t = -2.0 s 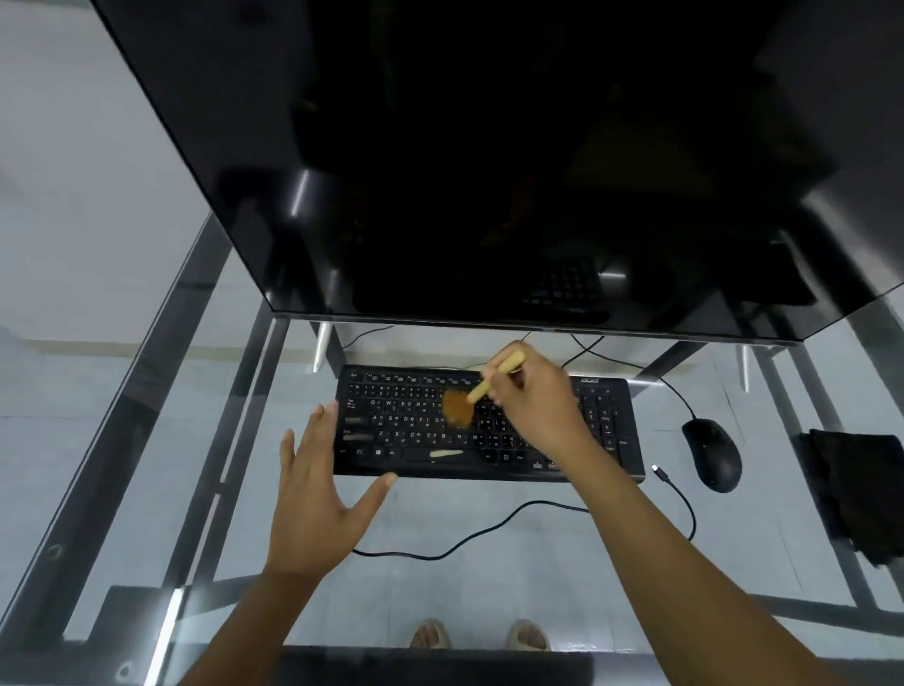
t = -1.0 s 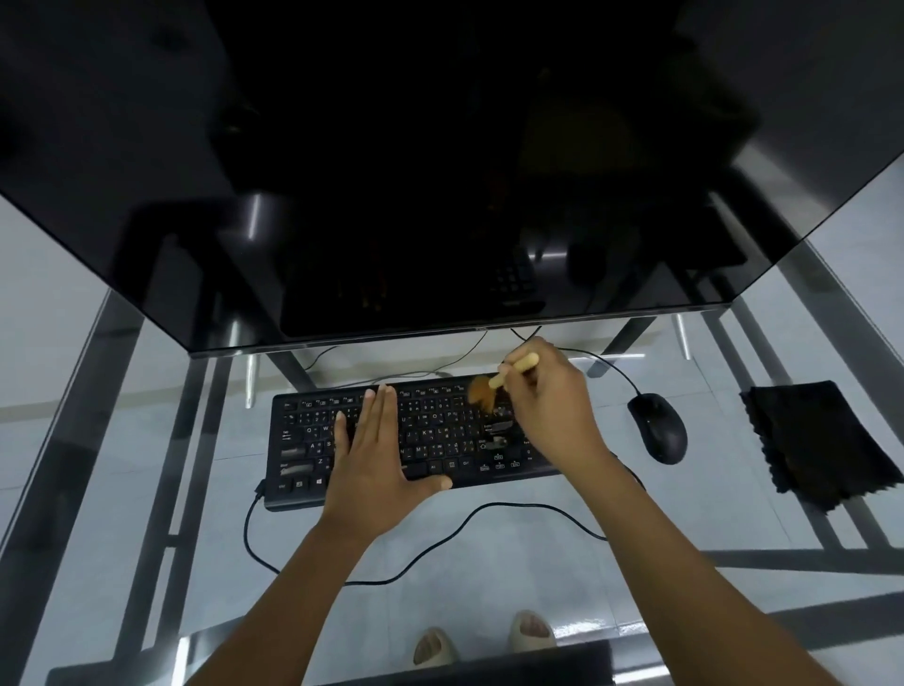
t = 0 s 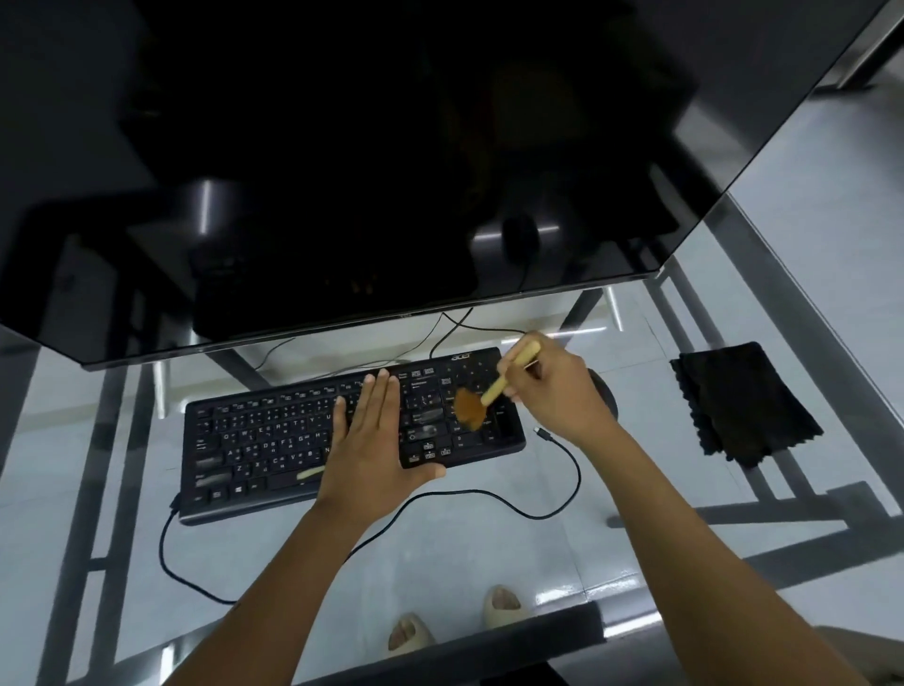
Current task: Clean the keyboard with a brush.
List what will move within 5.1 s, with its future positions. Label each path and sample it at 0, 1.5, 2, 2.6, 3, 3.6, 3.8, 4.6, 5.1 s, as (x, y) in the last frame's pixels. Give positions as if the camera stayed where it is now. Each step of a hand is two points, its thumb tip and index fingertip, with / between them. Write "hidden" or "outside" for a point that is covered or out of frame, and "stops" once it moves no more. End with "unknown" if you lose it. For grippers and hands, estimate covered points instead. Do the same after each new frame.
small brush with yellow wooden handle: (496, 386) (489, 379) (420, 363) (352, 408) (354, 386) (222, 469) (257, 389) (280, 366) (303, 413)
left hand: (449, 461)/(390, 372) (444, 462)/(386, 373) (330, 480)/(245, 423) (258, 510)/(176, 469) (280, 507)/(210, 460) (253, 509)/(169, 465) stops
right hand: (510, 357)/(510, 365) (502, 355)/(501, 361) (431, 360)/(417, 363) (362, 390)/(354, 395) (354, 377)/(344, 385) (227, 447)/(218, 456) (264, 368)/(252, 376) (284, 356)/(275, 361) (313, 390)/(304, 397)

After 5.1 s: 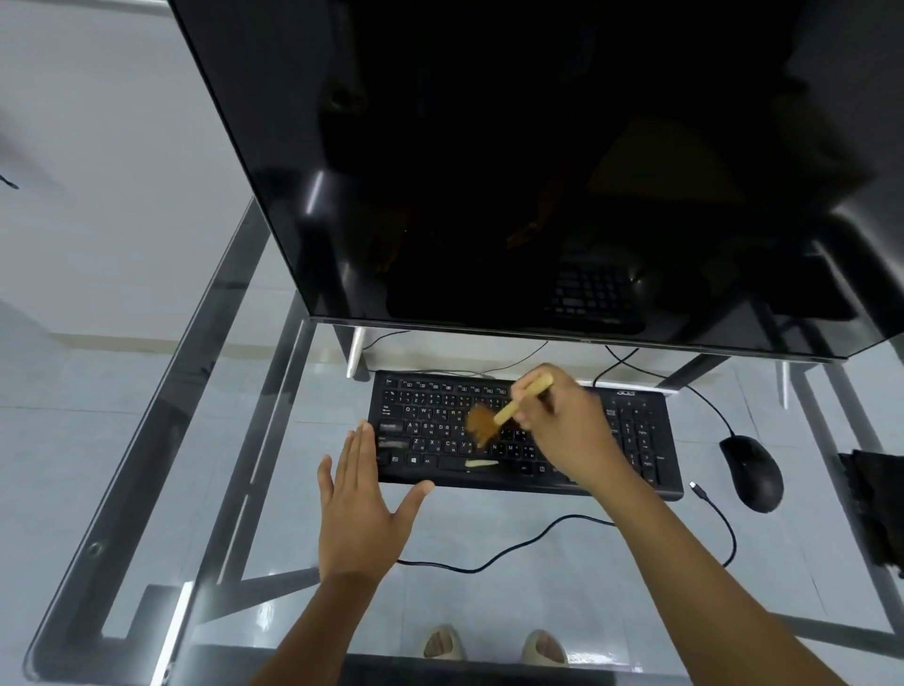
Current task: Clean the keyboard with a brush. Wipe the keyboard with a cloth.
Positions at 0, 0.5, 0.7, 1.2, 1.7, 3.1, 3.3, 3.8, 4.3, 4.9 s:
small brush with yellow wooden handle: (507, 409) (534, 406) (602, 387) (617, 413) (699, 427) (840, 513) stops
black cleaning cloth: (880, 506) (880, 506) (880, 506) (880, 506) (880, 506) (896, 510) (883, 517) (885, 462) (622, 372) (518, 438)
left hand: (429, 476)/(368, 422) (430, 482)/(368, 426) (459, 469)/(393, 405) (590, 483)/(537, 387) (639, 488)/(586, 392) (899, 469)/(864, 427) (885, 474)/(860, 460) outside (569, 397)/(534, 360) (414, 476)/(394, 360)
right hand: (519, 391)/(513, 395) (554, 393)/(543, 396) (609, 388)/(598, 383) (638, 405)/(633, 408) (734, 414)/(723, 417) outside outside outside (679, 387)/(678, 347) (490, 453)/(486, 446)

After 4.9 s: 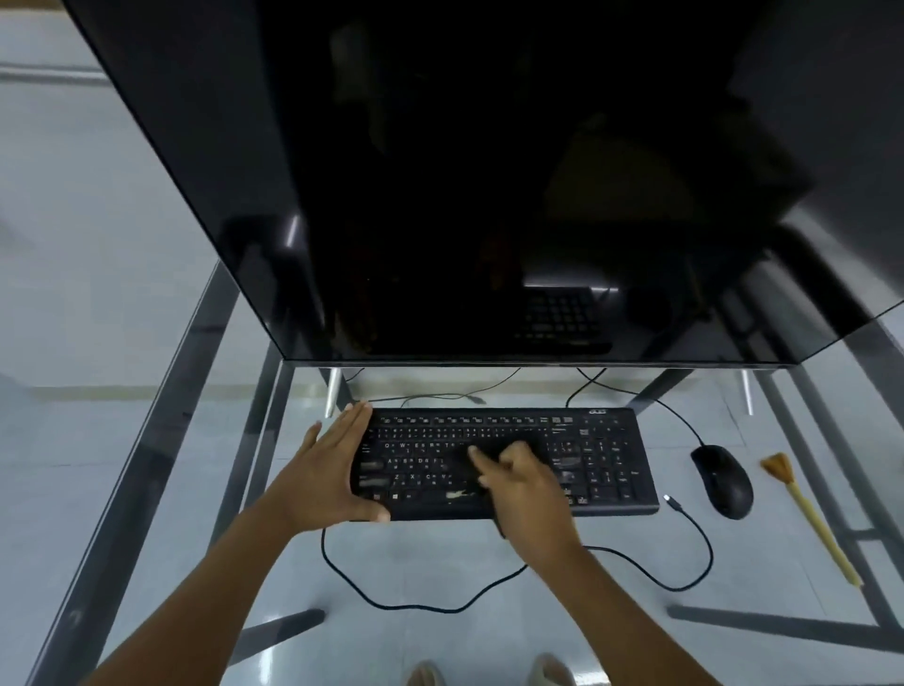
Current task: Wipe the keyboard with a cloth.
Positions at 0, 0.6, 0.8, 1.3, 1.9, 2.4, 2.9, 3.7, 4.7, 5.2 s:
black cleaning cloth: (497, 464) (509, 459) (399, 474) (431, 441) (385, 448) (422, 430) (423, 423) (471, 476) (399, 436) (403, 432)
left hand: (394, 512)/(368, 398) (390, 514)/(365, 395) (389, 516)/(365, 396) (384, 517)/(362, 398) (383, 519)/(352, 400) (383, 521)/(349, 397) (384, 520)/(352, 396) (385, 525)/(362, 401) stops
right hand: (467, 483)/(463, 477) (486, 467)/(486, 434) (379, 497)/(374, 475) (409, 449)/(427, 452) (368, 472)/(353, 448) (430, 420)/(413, 399) (413, 415)/(402, 397) (463, 493)/(436, 471) (382, 449)/(369, 412) (381, 431)/(371, 398)

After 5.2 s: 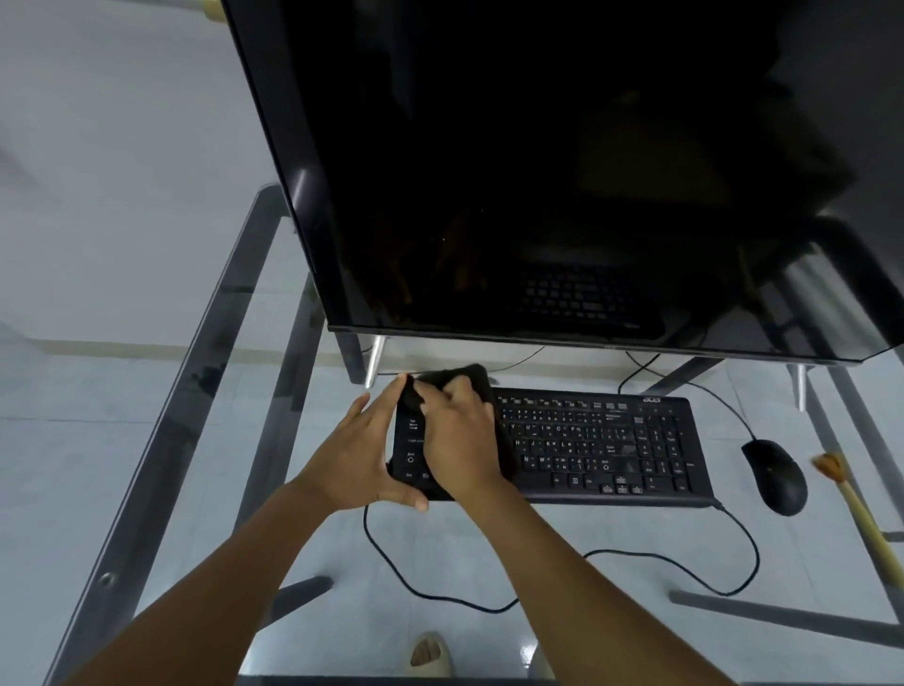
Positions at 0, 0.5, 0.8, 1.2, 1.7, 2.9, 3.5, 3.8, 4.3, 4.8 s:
black cleaning cloth: (456, 410) (462, 476) (597, 483) (653, 466) (711, 463) (677, 429) (672, 464) (665, 479) (694, 452) (670, 425)
left hand: (436, 506)/(410, 372) (436, 516)/(414, 381) (442, 515)/(423, 381) (431, 517)/(413, 383) (518, 466)/(487, 408) (520, 471)/(490, 403) stops
right hand: (429, 407)/(419, 372) (450, 519)/(412, 486) (556, 479)/(545, 466) (625, 464)/(632, 459) (720, 465)/(707, 443) (689, 438)/(671, 394) (667, 472)/(647, 433) (624, 490)/(634, 478) (685, 452)/(668, 428) (680, 434)/(658, 398)

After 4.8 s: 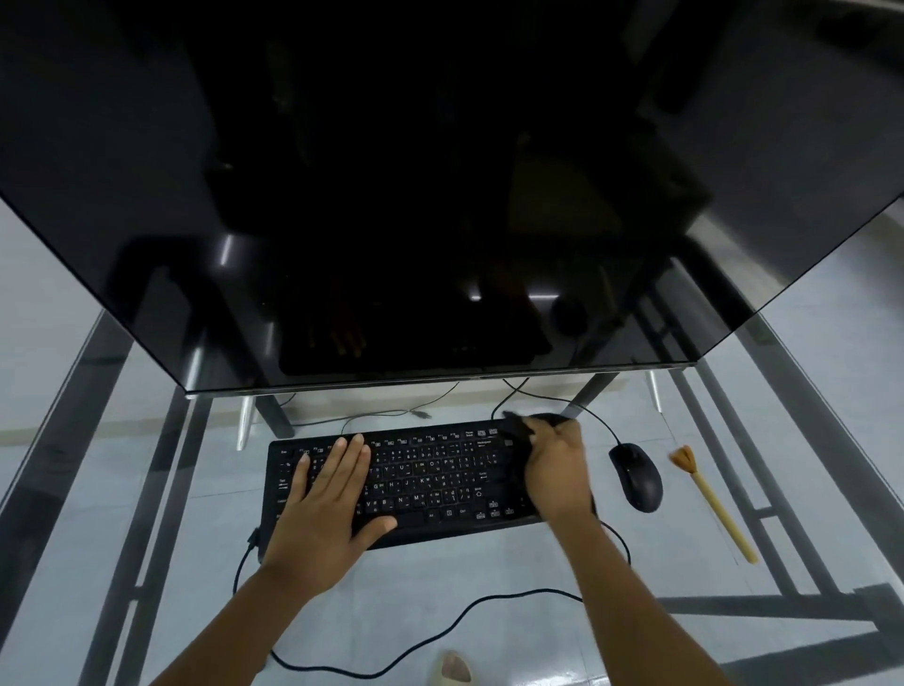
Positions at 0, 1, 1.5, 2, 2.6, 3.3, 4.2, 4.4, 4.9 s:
black cleaning cloth: (537, 441) (541, 447) (545, 435) (546, 441) (496, 492) (486, 523) (478, 530) (552, 516) (450, 501)
left hand: (390, 515)/(362, 452) (391, 514)/(364, 451) (391, 515)/(363, 452) (391, 515)/(362, 451) (391, 515)/(362, 451) (390, 515)/(364, 452) (392, 515)/(364, 453) (390, 521)/(364, 451) (324, 555)/(290, 440)
right hand: (545, 449)/(525, 417) (557, 448)/(538, 424) (550, 434)/(544, 414) (546, 443)/(535, 413) (480, 517)/(460, 489) (462, 545)/(446, 518) (457, 560)/(443, 531) (562, 520)/(552, 491) (423, 511)/(412, 482)

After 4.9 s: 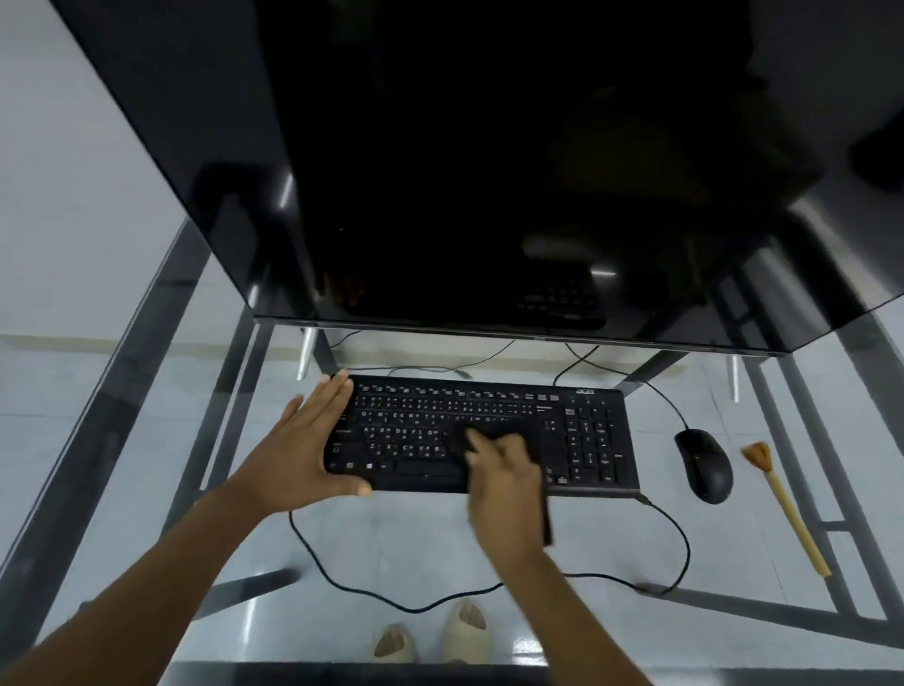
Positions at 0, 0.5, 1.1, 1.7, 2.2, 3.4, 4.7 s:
black cleaning cloth: (501, 460) (464, 475) (438, 491) (483, 491) (440, 477) (422, 398) (576, 407)
left hand: (375, 491)/(349, 376) (367, 493)/(347, 379) (363, 496)/(347, 379) (359, 495)/(345, 379) (346, 503)/(342, 377) (351, 499)/(329, 368) (459, 448)/(434, 397)
right hand: (473, 465)/(465, 435) (447, 506)/(419, 480) (433, 517)/(412, 483) (475, 510)/(457, 477) (427, 500)/(413, 458) (426, 396)/(412, 367) (563, 410)/(564, 389)

